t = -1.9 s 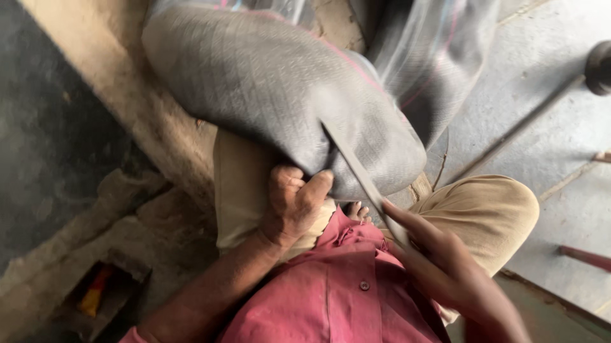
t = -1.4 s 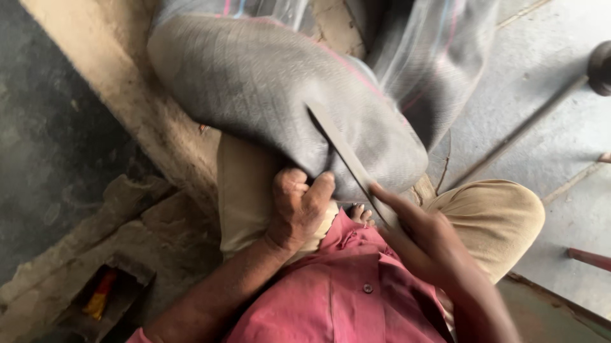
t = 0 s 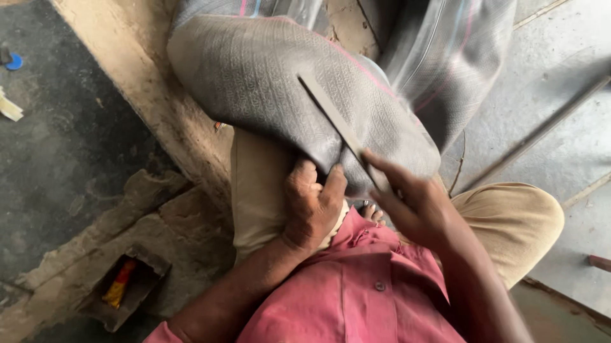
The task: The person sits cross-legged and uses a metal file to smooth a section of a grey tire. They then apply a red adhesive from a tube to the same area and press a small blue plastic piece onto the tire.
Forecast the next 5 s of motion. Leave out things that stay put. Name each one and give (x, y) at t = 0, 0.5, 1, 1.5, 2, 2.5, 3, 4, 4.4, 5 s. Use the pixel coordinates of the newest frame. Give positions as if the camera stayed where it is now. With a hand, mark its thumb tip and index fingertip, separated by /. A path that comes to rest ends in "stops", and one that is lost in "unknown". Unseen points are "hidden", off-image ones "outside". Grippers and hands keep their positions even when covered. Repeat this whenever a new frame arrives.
metal file: (342, 129) (346, 120) (367, 143) (386, 159) (400, 172) (388, 179) (375, 164) (351, 128) (367, 147) (357, 122)
grey tire inner tube: (332, 90) (340, 81) (339, 92) (338, 86) (338, 79) (339, 81) (334, 86) (330, 85) (331, 84) (337, 78)
left hand: (341, 172)/(337, 171) (340, 173)/(337, 160) (337, 168)/(342, 158) (346, 165)/(340, 149) (348, 170)/(337, 166) (348, 170)/(348, 165) (346, 174)/(344, 174) (342, 181)/(344, 174) (346, 173)/(328, 190) (339, 180)/(335, 185)
right hand: (385, 202)/(380, 161) (394, 208)/(392, 169) (403, 207)/(400, 168) (411, 215)/(406, 175) (429, 238)/(422, 191) (425, 246)/(413, 194) (412, 229)/(402, 184) (388, 201)/(382, 158) (398, 210)/(392, 168) (396, 189)/(391, 149)

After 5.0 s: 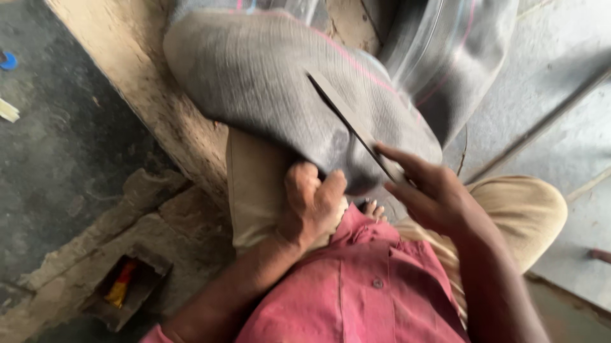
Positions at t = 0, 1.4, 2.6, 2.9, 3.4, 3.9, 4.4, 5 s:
metal file: (353, 126) (365, 140) (357, 158) (391, 173) (381, 190) (375, 189) (355, 165) (338, 125)
left hand: (336, 185)/(332, 190) (341, 169)/(338, 186) (343, 166)/(333, 189) (341, 171)/(341, 171) (349, 167)/(338, 182) (338, 175)/(343, 167) (340, 166)/(329, 180) (337, 168)/(322, 188)
right hand: (393, 193)/(388, 152) (400, 212)/(393, 173) (386, 225)/(383, 180) (413, 240)/(406, 187) (402, 253)/(397, 201) (401, 256)/(400, 207) (387, 224)/(380, 178) (379, 201)/(374, 158)

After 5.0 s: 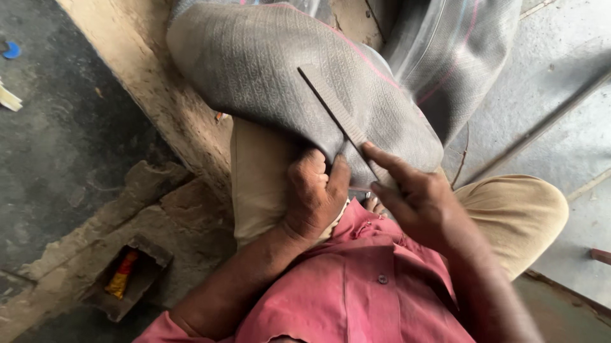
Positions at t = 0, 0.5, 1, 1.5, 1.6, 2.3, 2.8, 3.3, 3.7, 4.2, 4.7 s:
metal file: (344, 121) (348, 128) (350, 135) (379, 126) (402, 118) (394, 139) (390, 142) (424, 114) (402, 150) (373, 146) (384, 170)
grey tire inner tube: (334, 78) (333, 82) (330, 89) (330, 93) (336, 84) (336, 84) (336, 84) (336, 84) (336, 80) (330, 80) (333, 87)
left hand: (342, 163)/(328, 182) (341, 161)/(329, 177) (337, 166)/(326, 179) (339, 187)/(324, 195) (330, 196)/(315, 201) (377, 57)/(364, 49) (352, 130)/(343, 115) (340, 185)/(326, 175) (349, 159)/(337, 163) (349, 165)/(344, 163) (353, 167)/(344, 172)
right hand: (383, 196)/(379, 154) (387, 203)/(380, 159) (394, 208)/(389, 165) (397, 183)/(397, 144) (414, 182)/(417, 146) (403, 201)/(405, 166) (407, 200)/(423, 161) (432, 206)/(431, 167) (411, 223)/(419, 178) (401, 230)/(401, 186) (415, 242)/(411, 194)

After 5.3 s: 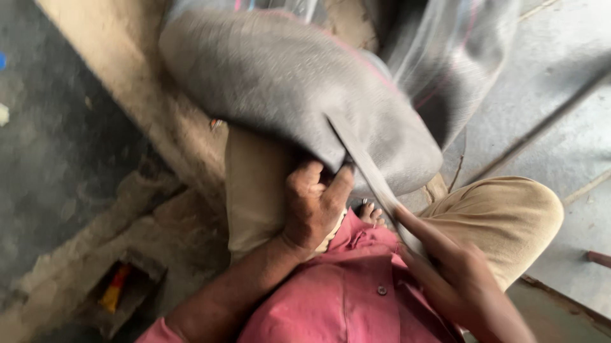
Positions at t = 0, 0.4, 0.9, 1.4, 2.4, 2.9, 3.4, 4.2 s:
metal file: (371, 177) (376, 180) (357, 157) (343, 132) (361, 141) (381, 163) (400, 177) (371, 142)
left hand: (350, 170)/(342, 174) (349, 167)/(334, 177) (349, 164)/(338, 174) (345, 169)/(331, 183) (339, 171)/(328, 178) (337, 178)/(342, 176) (341, 177)/(350, 169) (330, 178)/(335, 175)
right hand: (402, 243)/(398, 199) (408, 253)/(402, 203) (395, 234)/(389, 190) (396, 217)/(391, 174) (404, 211)/(398, 171) (416, 231)/(405, 191) (426, 245)/(414, 200) (410, 210)/(404, 168)

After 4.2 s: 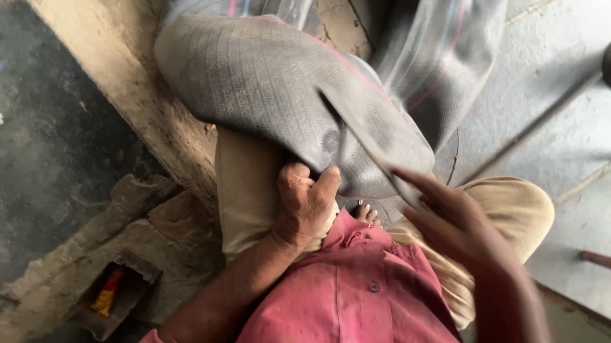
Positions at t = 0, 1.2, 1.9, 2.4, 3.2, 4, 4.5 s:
metal file: (366, 143) (341, 131) (380, 186) (374, 185) (377, 169) (344, 143) (366, 163)
grey tire inner tube: (321, 84) (325, 87) (319, 86) (317, 86) (312, 94) stops
left hand: (326, 179)/(331, 176) (335, 166)/(332, 182) (343, 175)/(343, 179) (338, 174)/(332, 182) (325, 184)/(330, 176) (330, 179)/(332, 170) (331, 168)/(323, 181)
right hand: (404, 211)/(398, 169) (382, 210)/(380, 169) (393, 239)/(387, 194) (405, 253)/(397, 204) (403, 238)/(395, 194) (387, 218)/(382, 175) (396, 231)/(393, 185)

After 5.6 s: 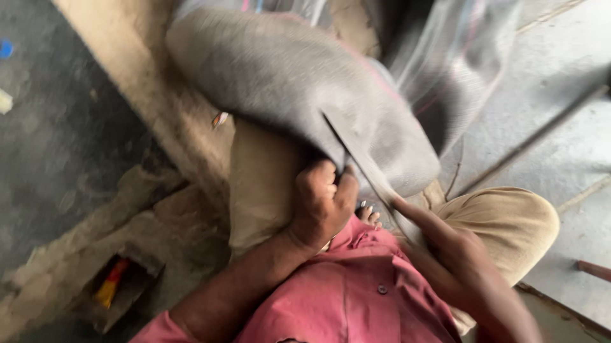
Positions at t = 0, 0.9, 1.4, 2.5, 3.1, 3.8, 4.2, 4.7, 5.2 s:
metal file: (368, 171) (365, 159) (357, 140) (384, 170) (379, 187) (369, 156) (352, 136) (370, 149) (385, 162)
left hand: (347, 165)/(333, 184) (352, 168)/(339, 184) (348, 170)/(337, 185) (344, 184)/(341, 183) (344, 182)/(339, 187) (347, 179)/(343, 183) (342, 178)/(338, 182) (342, 173)/(332, 185) (348, 174)/(344, 179)
right hand: (401, 251)/(400, 196) (407, 235)/(399, 189) (398, 214)/(395, 173) (412, 236)/(409, 199) (406, 254)/(403, 206) (402, 226)/(398, 184) (390, 214)/(387, 172) (403, 220)/(400, 178) (413, 231)/(411, 188)

